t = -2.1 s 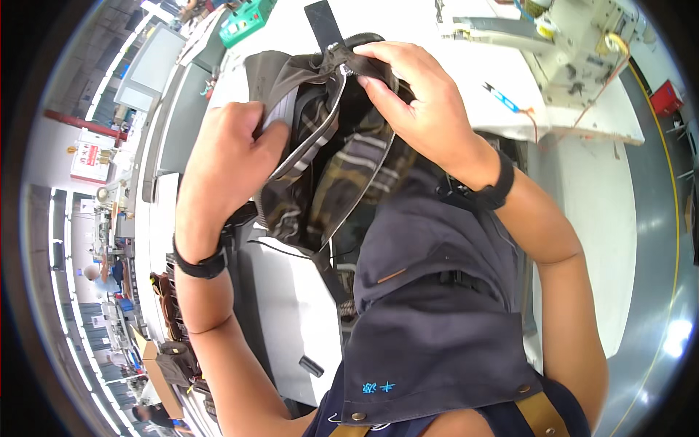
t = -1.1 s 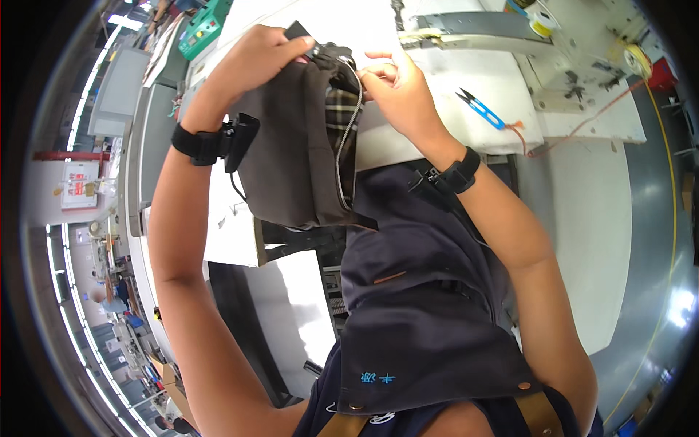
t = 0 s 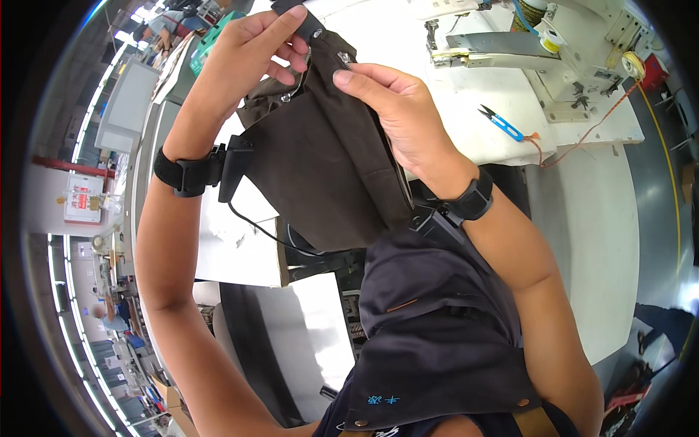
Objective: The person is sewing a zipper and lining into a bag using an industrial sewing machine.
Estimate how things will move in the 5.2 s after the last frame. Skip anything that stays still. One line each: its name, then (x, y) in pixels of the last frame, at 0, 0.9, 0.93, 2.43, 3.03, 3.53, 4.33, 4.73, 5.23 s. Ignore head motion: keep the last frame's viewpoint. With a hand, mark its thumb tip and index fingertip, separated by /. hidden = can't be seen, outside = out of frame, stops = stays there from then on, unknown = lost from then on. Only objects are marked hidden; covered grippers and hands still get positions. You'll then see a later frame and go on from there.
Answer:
dark olive zippered bag with plaid lining: (325, 153) (361, 141) (362, 142) (386, 131) (402, 128) (371, 141) (356, 157) (393, 124) (406, 114)
left hand: (313, 16)/(302, 43) (368, 46)/(354, 70) (370, 46)/(355, 71) (407, 40)/(400, 45) (395, 28)/(396, 34) (377, 55)/(368, 54) (363, 78)/(356, 71) (420, 36)/(435, 13) (427, 17)/outside
right hand: (347, 77)/(334, 70) (379, 71)/(370, 79) (380, 71)/(372, 79) (411, 70)/(400, 74) (418, 69)/(416, 77) (378, 84)/(375, 92) (368, 87)/(363, 97) (407, 58)/(420, 76) (422, 59)/(444, 80)

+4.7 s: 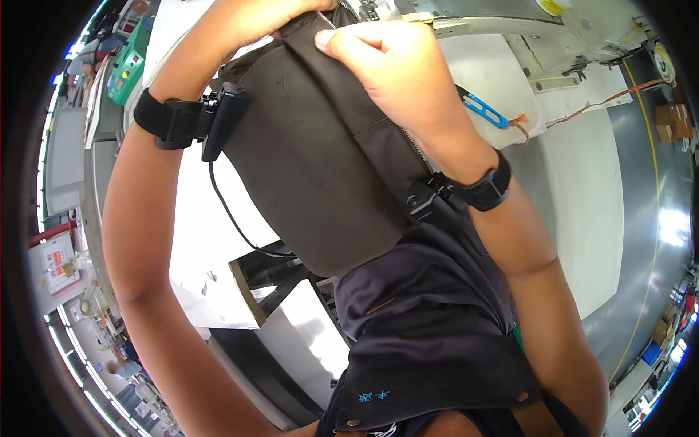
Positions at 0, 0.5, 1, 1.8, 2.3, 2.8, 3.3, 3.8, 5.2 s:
dark olive zippered bag with plaid lining: (325, 151) (341, 133) (344, 122) (352, 129) (350, 134) (364, 136) (372, 137) (364, 135) (359, 120)
left hand: (346, 2)/outside outside outside outside (324, 7)/outside (332, 6)/(336, 18) outside/(334, 1) outside outside
right hand: (330, 42)/(355, 64) (355, 37)/(394, 63) (353, 38)/(376, 50) (385, 40)/(380, 55) (396, 52)/(395, 74) (400, 74)/(400, 91) (431, 6)/outside (395, 1)/(393, 6) outside

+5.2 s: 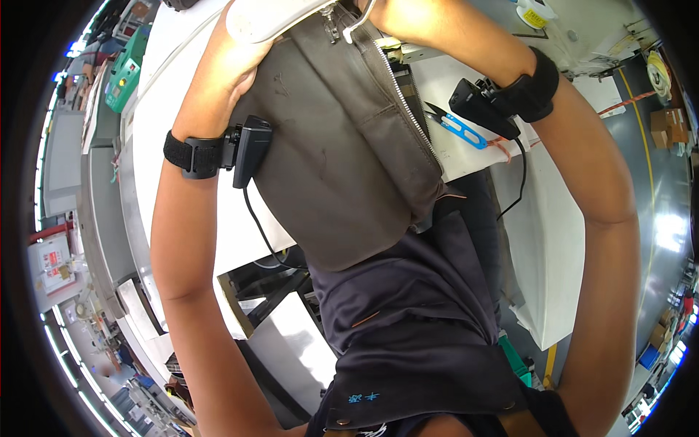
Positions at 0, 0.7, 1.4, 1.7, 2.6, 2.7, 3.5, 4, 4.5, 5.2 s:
dark olive zippered bag with plaid lining: (339, 142) (344, 143) (350, 140) (353, 136) (355, 152) (356, 150) (357, 148) (356, 151) (357, 153) (383, 155)
left hand: (262, 7)/outside (272, 6)/(274, 2) (270, 12)/(272, 10) (262, 6)/(271, 5) (268, 29)/(278, 23) (278, 26)/(288, 19) (308, 35)/(318, 13) (324, 53)/(326, 21) (344, 62)/(319, 25) (367, 117)/(375, 74)
right hand: (361, 6)/(379, 9) (372, 14)/(384, 4) (372, 3)/(392, 10) outside/(380, 2) (392, 21)/(364, 5) (394, 18)/(369, 10) (392, 23)/(369, 11) (352, 12)/(360, 14) (375, 10)/(367, 11) (365, 10)/(367, 12)

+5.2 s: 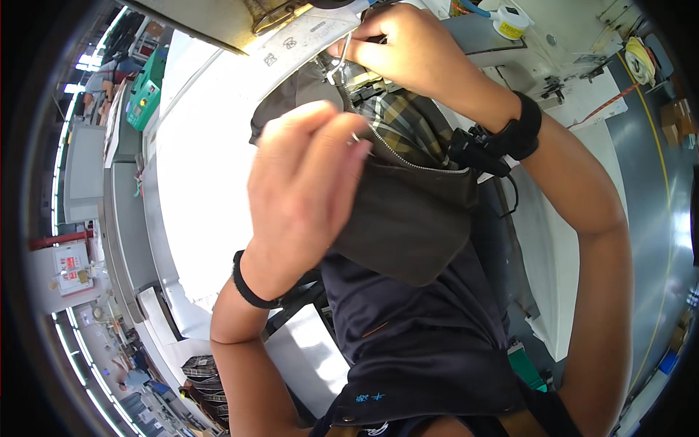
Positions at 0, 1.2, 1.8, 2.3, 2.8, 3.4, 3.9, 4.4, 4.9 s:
left hand: (356, 144)/(357, 108) (394, 174)/(414, 160) (338, 115)/(340, 101) (324, 92)/(326, 93) (315, 108)/(329, 87) (319, 133)/(301, 140) (321, 80)/(314, 63) (309, 85)/(311, 67) (346, 83)/(335, 75)

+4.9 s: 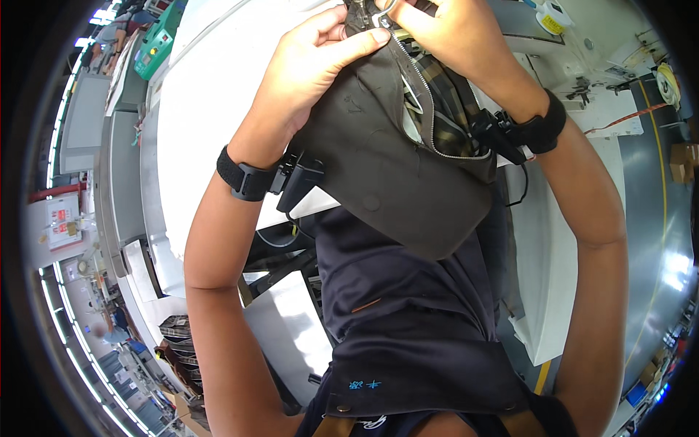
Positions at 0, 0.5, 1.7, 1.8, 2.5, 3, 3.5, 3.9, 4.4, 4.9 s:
dark olive zippered bag with plaid lining: (391, 144) (392, 143) (405, 140) (405, 140) (406, 140) stops
left hand: (382, 37)/(369, 30) (363, 30)/(365, 21) (348, 35)/(353, 26) (349, 36)/(353, 26) (387, 38)/(369, 45) (384, 32)/(361, 47) (383, 35)/(368, 40) (381, 36)/(369, 32) stops
right hand: (394, 5)/(405, 9) (385, 4)/(397, 12) (392, 14)/(394, 14) (393, 15)/(396, 15) (441, 86)/(436, 77) (265, 375)/(246, 376) (253, 381)/(239, 382) (247, 374)/(241, 382) (242, 376)/(232, 380) (246, 374)/(239, 379)

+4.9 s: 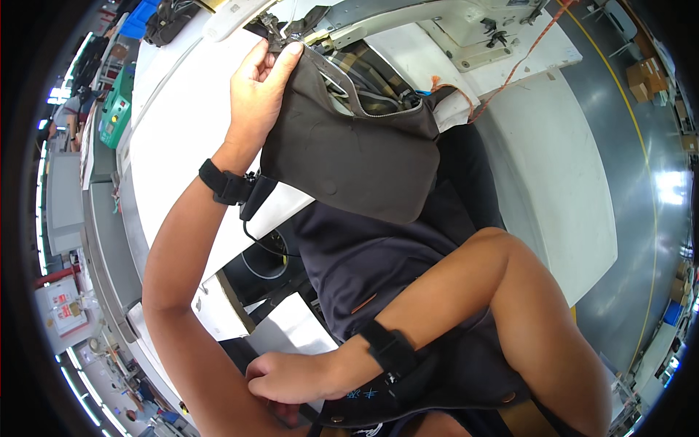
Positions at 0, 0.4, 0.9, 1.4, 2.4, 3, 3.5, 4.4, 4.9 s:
dark olive zippered bag with plaid lining: (349, 129) (348, 127) (341, 122) (343, 106) stops
left hand: (299, 49)/(291, 51) (301, 49)/(287, 61) (302, 51)/(297, 38) (303, 52)/(301, 37) (297, 55)/(298, 42) (294, 60)/(293, 49) (267, 53)/(280, 53) (287, 68)/(276, 51) (269, 64)/(264, 69)
right hand: (255, 389)/(251, 398) (359, 40)/(356, 22) (321, 16)/(326, 18) (343, 25)/(335, 13) (327, 42)/(308, 33) (325, 42)/(299, 32) (324, 43)/(304, 33) (332, 42)/(309, 33) (329, 40)/(309, 33)

